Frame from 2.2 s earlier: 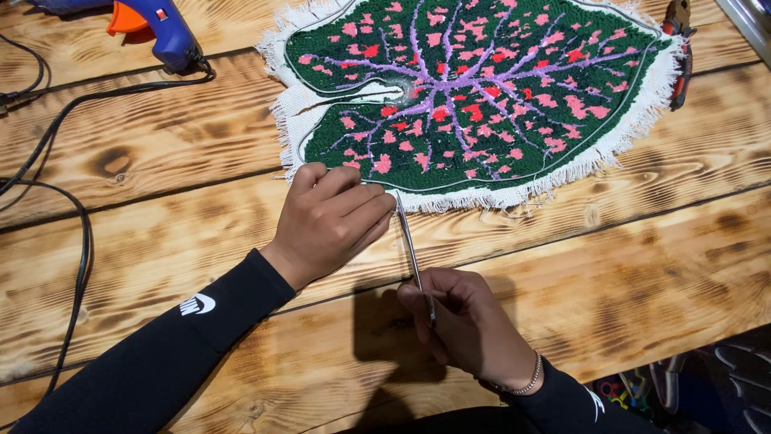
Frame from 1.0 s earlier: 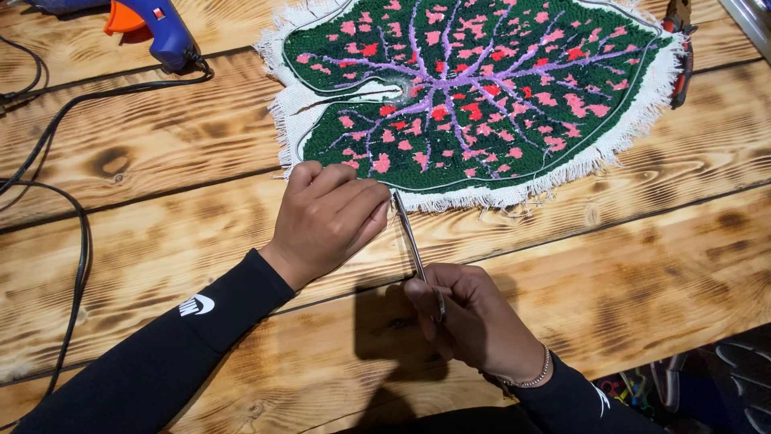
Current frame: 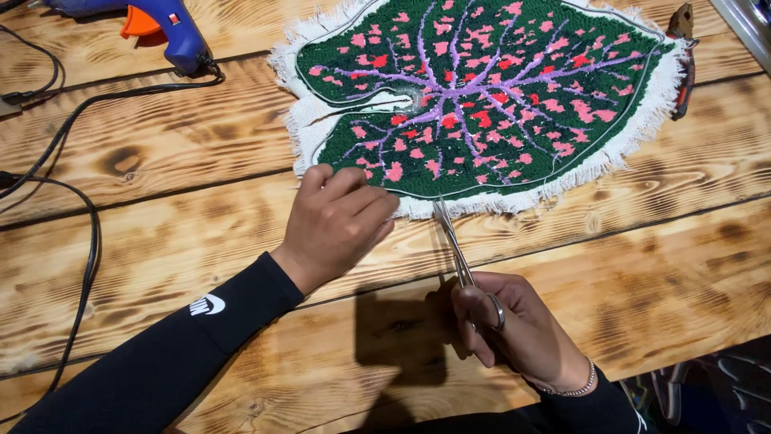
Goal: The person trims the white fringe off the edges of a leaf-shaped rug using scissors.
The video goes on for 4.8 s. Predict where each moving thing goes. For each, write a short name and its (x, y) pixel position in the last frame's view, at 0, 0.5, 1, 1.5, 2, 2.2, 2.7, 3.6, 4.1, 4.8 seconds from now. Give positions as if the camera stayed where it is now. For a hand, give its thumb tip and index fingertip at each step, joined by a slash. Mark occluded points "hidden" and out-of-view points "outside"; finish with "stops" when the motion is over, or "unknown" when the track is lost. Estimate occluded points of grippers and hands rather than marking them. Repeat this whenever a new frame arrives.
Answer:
silver metal scissors: (463, 265) (451, 274) (443, 282) (437, 281) (431, 278) (431, 277) (429, 276) (439, 285) (429, 277) (426, 273)
left hand: (390, 218)/(390, 203) (394, 222)/(401, 198) (397, 225)/(397, 219) (399, 224)/(397, 218) (400, 225)/(397, 217) (399, 226)/(399, 217) (400, 229)/(399, 218) (394, 227)/(392, 207) (395, 228)/(392, 219) (396, 226)/(394, 218)
right hand: (469, 288)/(469, 323) (462, 300)/(470, 339) (452, 310)/(461, 348) (441, 310)/(451, 346) (431, 308)/(434, 335) (429, 308)/(427, 330) (426, 309)/(423, 330) (444, 320)/(453, 351) (427, 308)/(438, 340) (420, 304)/(423, 329)

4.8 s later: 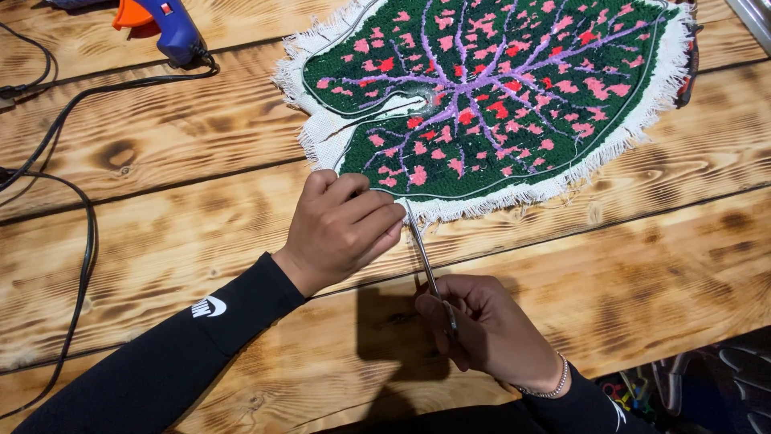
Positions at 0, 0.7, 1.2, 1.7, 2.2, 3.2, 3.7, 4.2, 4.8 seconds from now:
silver metal scissors: (429, 270) (425, 272) (414, 273) (414, 272) (414, 270) (428, 277) (417, 280) (431, 296) (433, 303)
left hand: (398, 223)/(396, 214) (398, 224)/(399, 214) (397, 226)/(400, 213) (396, 226)/(399, 214) (397, 225)/(397, 213) (379, 226)/(377, 197) (368, 224)/(369, 214) (383, 238)/(394, 233) (391, 234)/(399, 233)
right hand: (423, 301)/(425, 326) (416, 303)/(416, 326) (404, 303)/(402, 326) (403, 300)/(400, 324) (399, 302)/(400, 325) (426, 307)/(426, 337) (416, 308)/(420, 341) (435, 330)/(441, 362) (432, 334)/(436, 367)

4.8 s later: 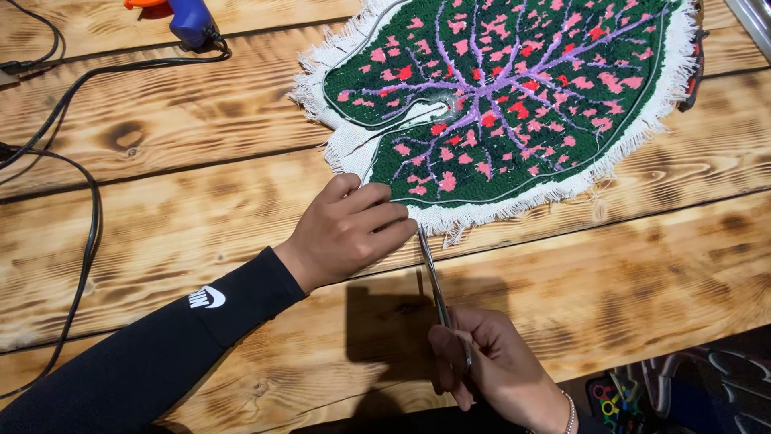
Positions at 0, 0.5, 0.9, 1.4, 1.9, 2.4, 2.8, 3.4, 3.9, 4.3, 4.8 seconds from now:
silver metal scissors: (438, 297) (439, 296) (442, 293) (439, 291) (436, 286) stops
right hand: (438, 328)/(441, 360) (440, 332)/(446, 361) (442, 324)/(445, 357) (443, 323)/(445, 353) (436, 316)/(439, 347) (422, 309)/(430, 339) (417, 310)/(422, 338) (423, 308)/(434, 344) (427, 310)/(437, 343) (428, 307)/(433, 340) (434, 307)/(438, 344)

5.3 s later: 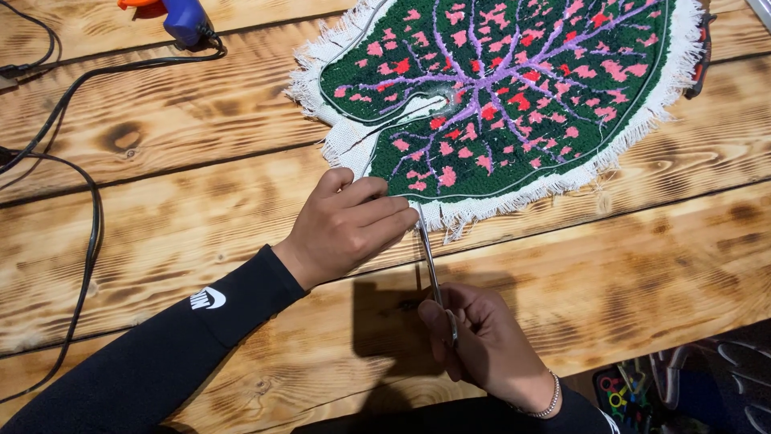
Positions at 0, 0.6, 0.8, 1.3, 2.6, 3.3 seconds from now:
silver metal scissors: (432, 275) (431, 276) (432, 276) (433, 275) (431, 271) (472, 258)
right hand: (427, 301)/(427, 330) (423, 310)/(431, 337) (424, 311)/(432, 338) (426, 305)/(430, 333) (426, 300)/(424, 327) (469, 294)/(457, 321)

